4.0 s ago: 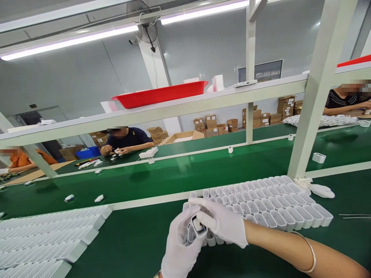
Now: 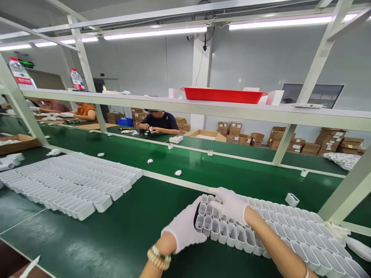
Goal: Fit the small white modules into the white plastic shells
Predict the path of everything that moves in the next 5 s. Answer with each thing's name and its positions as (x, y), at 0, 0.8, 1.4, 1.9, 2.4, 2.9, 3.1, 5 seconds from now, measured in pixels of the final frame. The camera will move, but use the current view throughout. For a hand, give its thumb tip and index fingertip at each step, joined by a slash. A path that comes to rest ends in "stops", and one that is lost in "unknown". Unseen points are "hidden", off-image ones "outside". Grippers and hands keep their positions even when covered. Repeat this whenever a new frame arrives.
pair of white plastic shells: (201, 219) (201, 219) (200, 238) (178, 183) (188, 194) (202, 219) (203, 220) (209, 231)
small white module: (178, 172) (178, 172) (178, 172) (178, 172) (208, 179) (217, 214) (217, 217) (216, 230)
left hand: (206, 229)/(204, 199) (195, 241)/(188, 213) (206, 252)/(207, 240) (186, 194)/(185, 191) (194, 196)/(192, 186) (205, 221)/(210, 205) (207, 222)/(211, 207) (217, 237)/(221, 221)

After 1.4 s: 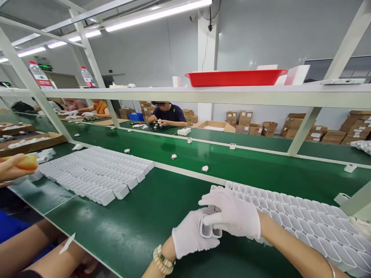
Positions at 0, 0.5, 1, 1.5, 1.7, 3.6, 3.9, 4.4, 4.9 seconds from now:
pair of white plastic shells: (210, 228) (187, 174) (198, 185) (212, 210) (213, 211) (220, 222) (221, 227) (220, 225) (215, 213)
small white module: (205, 168) (205, 168) (214, 168) (222, 196) (223, 199) (239, 212) (242, 215) (240, 215) (228, 203)
left hand: (217, 241)/(218, 230) (195, 185)/(195, 182) (204, 187)/(202, 178) (216, 212)/(220, 197) (217, 213)/(221, 199) (228, 228)/(232, 213) (228, 230)/(232, 214) (230, 231)/(233, 214) (223, 215)/(223, 201)
right hand: (213, 219)/(206, 225) (221, 170)/(218, 164) (214, 169)/(214, 169) (228, 214)/(222, 199) (228, 215)/(223, 208) (223, 223)/(213, 196) (222, 230)/(213, 196) (220, 238)/(216, 194) (231, 175)/(228, 167)

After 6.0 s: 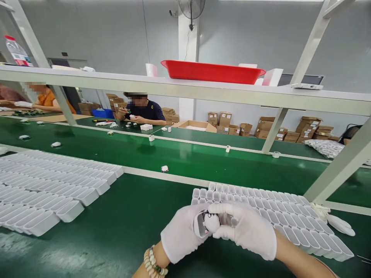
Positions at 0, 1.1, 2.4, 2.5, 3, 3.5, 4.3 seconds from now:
pair of white plastic shells: (202, 225) (202, 227) (221, 242) (221, 242) (222, 248) (218, 252) (219, 235)
small white module: (212, 222) (205, 226) (216, 240) (216, 240) (218, 242) (213, 239) (206, 235)
left hand: (214, 225)/(217, 216) (212, 231)/(214, 229) (223, 255)/(226, 244) (224, 255)/(225, 245) (214, 246)/(214, 239) (211, 245)/(212, 236) (215, 248)/(214, 221)
right hand: (213, 236)/(201, 219) (205, 246)/(200, 232) (203, 267)/(191, 213) (204, 270)/(191, 213) (206, 276)/(189, 221) unknown

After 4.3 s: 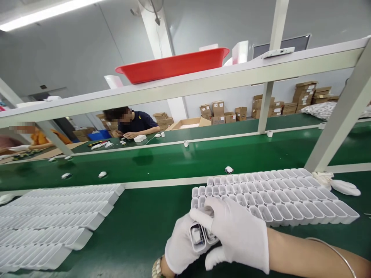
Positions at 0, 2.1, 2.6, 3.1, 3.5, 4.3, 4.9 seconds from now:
pair of white plastic shells: (203, 236) (260, 172) stops
pair of white plastic shells: hidden (196, 200) (195, 201) (186, 196) (201, 208) (210, 229) (209, 231)
small white module: (229, 169) hidden hidden hidden hidden (221, 212) (220, 214)
left hand: (217, 242)/(213, 216) (200, 216)/(193, 183) (199, 216)/(193, 185) (194, 201)/(179, 179) (205, 217)/(192, 185) (209, 231)/(207, 202) (209, 229)/(210, 202)
right hand: (205, 267)/(193, 215) (224, 160)/(224, 158) unknown

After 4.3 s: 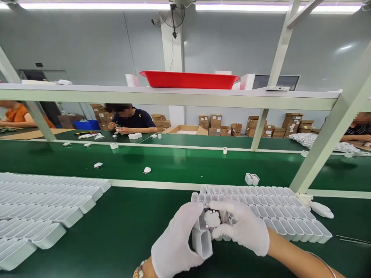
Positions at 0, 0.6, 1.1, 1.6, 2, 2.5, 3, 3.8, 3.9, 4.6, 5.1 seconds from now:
pair of white plastic shells: (202, 234) (200, 235) (204, 239) (213, 247) (212, 245) (172, 198) (169, 199) (181, 214) (181, 214) (180, 215) (187, 215)
small white module: (213, 219) (211, 221) (209, 225) (213, 230) (211, 224) (172, 194) (174, 194) (187, 204) (187, 203) (190, 206) (190, 206)
small white module: (147, 170) (147, 170) (147, 170) (147, 170) (147, 170) (147, 170) (178, 168) (193, 223) (194, 220) (194, 223) (196, 224)
left hand: (199, 238)/(202, 207) (200, 235)/(205, 207) (202, 240)/(207, 207) (203, 262)/(203, 212) (203, 261)/(201, 212) (181, 211)/(163, 181) (183, 211)/(167, 181) (194, 223)/(184, 190) (194, 223)/(184, 190) (197, 225)/(188, 192) (199, 226)/(189, 192)
right hand: (209, 235)/(204, 217) (208, 236)/(209, 230) (204, 247)/(200, 223) (209, 227)/(196, 204) (207, 230)/(194, 205) (185, 171)/(184, 167) (191, 173)/(193, 173) (204, 231)/(200, 218) (203, 229)/(201, 218) (206, 234)/(204, 227) (198, 234)/(199, 214)

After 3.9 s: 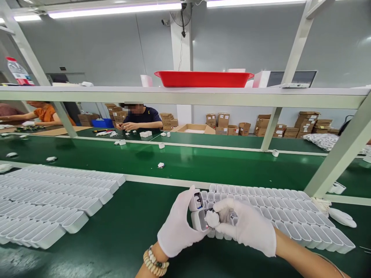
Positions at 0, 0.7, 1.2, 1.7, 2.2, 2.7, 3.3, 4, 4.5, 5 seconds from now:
pair of white plastic shells: (198, 212) (199, 212) (207, 214) (218, 223) (223, 226) (221, 222) (209, 208) (233, 169) (245, 173) (245, 173)
small white module: (198, 201) (201, 204) (201, 204) (207, 213) (208, 216) (206, 212) hidden hidden hidden hidden
small white module: (212, 219) (209, 221) (217, 221) (226, 231) (230, 234) (238, 230) hidden hidden hidden hidden
white plastic shell: hidden hidden hidden hidden hidden hidden hidden (203, 210) (202, 215) (196, 202)
left hand: (204, 221)/(195, 189) (208, 223)/(199, 190) (210, 225)/(201, 191) (212, 238)/(205, 197) (213, 240)/(206, 203) (210, 235)/(201, 198) (204, 217)/(192, 191) (198, 223)/(204, 210) (201, 220)/(200, 220) (199, 209)/(198, 203)
right hand: (215, 228)/(213, 217) (217, 233)/(215, 226) (210, 232)/(210, 213) (213, 242)/(195, 222) (209, 255)/(199, 227) (215, 216)/(196, 219) (199, 222)/(193, 207) (230, 172)/(233, 171) unknown

